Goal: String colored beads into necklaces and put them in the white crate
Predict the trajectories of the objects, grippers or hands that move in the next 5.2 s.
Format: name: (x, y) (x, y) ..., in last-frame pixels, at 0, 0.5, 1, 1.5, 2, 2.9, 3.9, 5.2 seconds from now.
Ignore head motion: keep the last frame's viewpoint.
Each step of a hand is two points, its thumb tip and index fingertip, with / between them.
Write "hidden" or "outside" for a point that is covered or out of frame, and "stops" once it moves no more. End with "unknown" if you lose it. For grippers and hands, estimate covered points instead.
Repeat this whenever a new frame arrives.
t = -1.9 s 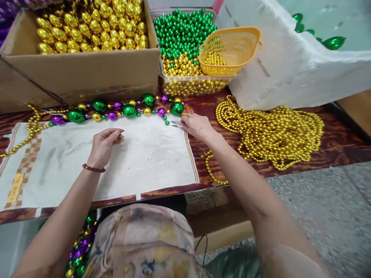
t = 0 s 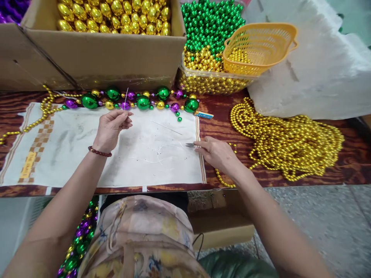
pink-handled thread snips: (194, 145) (150, 126) (140, 128) (142, 132) (185, 124) (190, 129) stops
long beading needle: (170, 129) (170, 129) (170, 129) (170, 129) (170, 129) (170, 129) hidden (123, 163)
thin white thread: (126, 99) (119, 111) (122, 114) (125, 113) hidden hidden hidden hidden
left hand: (130, 114)/(132, 115) (128, 116)/(130, 118) (129, 120)/(132, 121) (132, 121)/(135, 123) (119, 124)/(123, 125) (134, 140)/(138, 137) (171, 130)/(172, 133) (121, 147)/(123, 144)
right hand: (199, 147)/(196, 147) (153, 130)/(149, 126) (142, 131)/(138, 129) (145, 135)/(140, 132) (187, 126)/(187, 122) (220, 214)/(224, 216) (142, 140)/(142, 140) (137, 139)/(137, 139)

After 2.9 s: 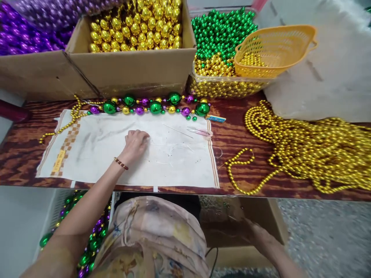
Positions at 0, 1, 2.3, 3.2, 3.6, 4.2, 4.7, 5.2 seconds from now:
long beading needle: (181, 132) hidden (134, 163) (144, 162) (149, 161) hidden hidden hidden
thin white thread: hidden hidden hidden (148, 140) (149, 144) (151, 146) stops
left hand: (146, 142)/(149, 139) (181, 133)/(182, 136) (134, 148)/(136, 145) (141, 148)/(144, 143) (147, 153)/(152, 144) (149, 155)/(155, 147) (149, 155)/(155, 148) (150, 156)/(157, 149)
right hand: (234, 223)/(239, 226) (153, 143)/(152, 143) (148, 141)/(148, 141) (150, 138)/(151, 141) (152, 145)/(152, 149) (154, 147)/(154, 151) stops

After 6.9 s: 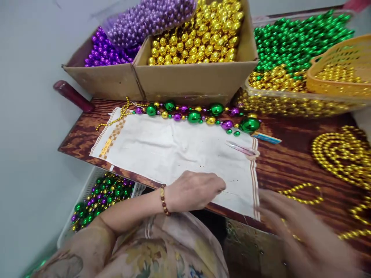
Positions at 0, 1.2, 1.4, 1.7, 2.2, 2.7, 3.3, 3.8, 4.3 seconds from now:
long beading needle: hidden (227, 155) (227, 156) (218, 149) (199, 147) (200, 147) (198, 147) (191, 135) (194, 145)
small green bead: hidden hidden hidden (202, 120) (182, 122) (183, 123) (182, 122) (198, 150) (202, 154)
left hand: (218, 188)/(220, 189) (202, 121)/(205, 124) (203, 120)/(205, 124) (205, 121)/(204, 118) (182, 119)/(186, 118) (184, 118)/(187, 120) (181, 116)/(188, 120) (199, 134)/(203, 136) (176, 133)/(175, 126)

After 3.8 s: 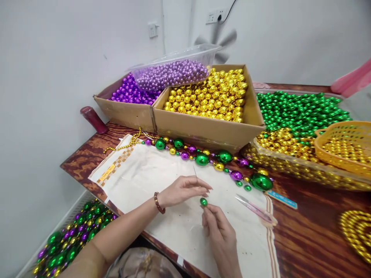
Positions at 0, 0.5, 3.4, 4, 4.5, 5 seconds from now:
long beading needle: (198, 182) (199, 192) hidden hidden (192, 177) (197, 192)
small green bead: (203, 202) (207, 205) hidden hidden (197, 185) (202, 201)
left hand: (208, 189)/(211, 190) (183, 179)/(182, 168) unknown

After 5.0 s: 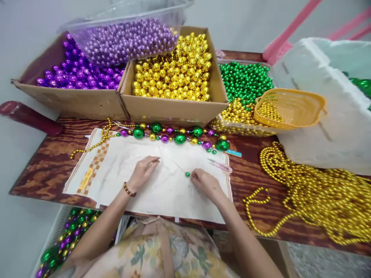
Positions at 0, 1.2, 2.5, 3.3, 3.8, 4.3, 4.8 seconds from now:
long beading needle: (182, 169) (181, 155) (218, 155) (184, 170) (181, 168) (186, 158) (189, 154)
small green bead: (187, 175) (184, 169) (210, 169) (191, 185) (188, 183) (190, 174) (193, 174)
large purple bead: hidden hidden (197, 166) (182, 147) (179, 146) (187, 157) (189, 164)
left hand: (160, 164)/(164, 162) (117, 86)/(113, 82) (201, 173)/(197, 159) (181, 146)/(177, 139) (177, 144)/(175, 139) (190, 158)/(186, 150) (193, 164)/(190, 158)
right hand: (195, 178)/(193, 179) (184, 172)/(182, 175) (201, 171)/(198, 171) (191, 189)/(189, 193) (189, 186)/(187, 190) (189, 177)/(186, 179) (191, 176)/(189, 178)

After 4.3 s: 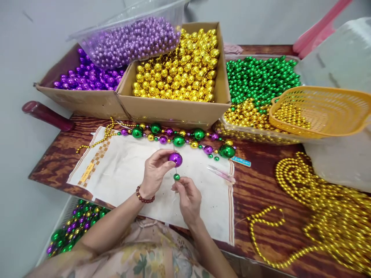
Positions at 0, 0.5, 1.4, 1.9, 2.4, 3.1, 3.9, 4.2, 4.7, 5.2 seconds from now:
long beading needle: (175, 161) (180, 157) (196, 171) (194, 172) (192, 174) (191, 174) (219, 153) (207, 154) (202, 154) (202, 140)
small green bead: (177, 178) (181, 178) (198, 187) (198, 187) (199, 190) (199, 190) (223, 180) (212, 180) (207, 178) (191, 169)
large purple bead: (176, 160) (181, 168) (197, 180) (196, 180) (196, 184) (195, 183) (221, 166) (209, 166) (204, 165) (196, 157)
small gold bead: hidden hidden hidden hidden hidden hidden (226, 127) (208, 126) (201, 127) (201, 148)
left hand: (175, 161)/(173, 151) (182, 168)/(181, 160) (190, 139)/(195, 134) (173, 84)/(177, 86) (244, 94)/(242, 99) unknown
right hand: (178, 181)/(175, 183) (182, 181)/(180, 182) (198, 189)/(196, 192) (200, 189)/(197, 194) (202, 190)/(198, 196) (202, 192)/(199, 196) (226, 185)/(222, 191) (215, 185)/(211, 191) (210, 183)/(206, 190) (206, 170)/(205, 171)

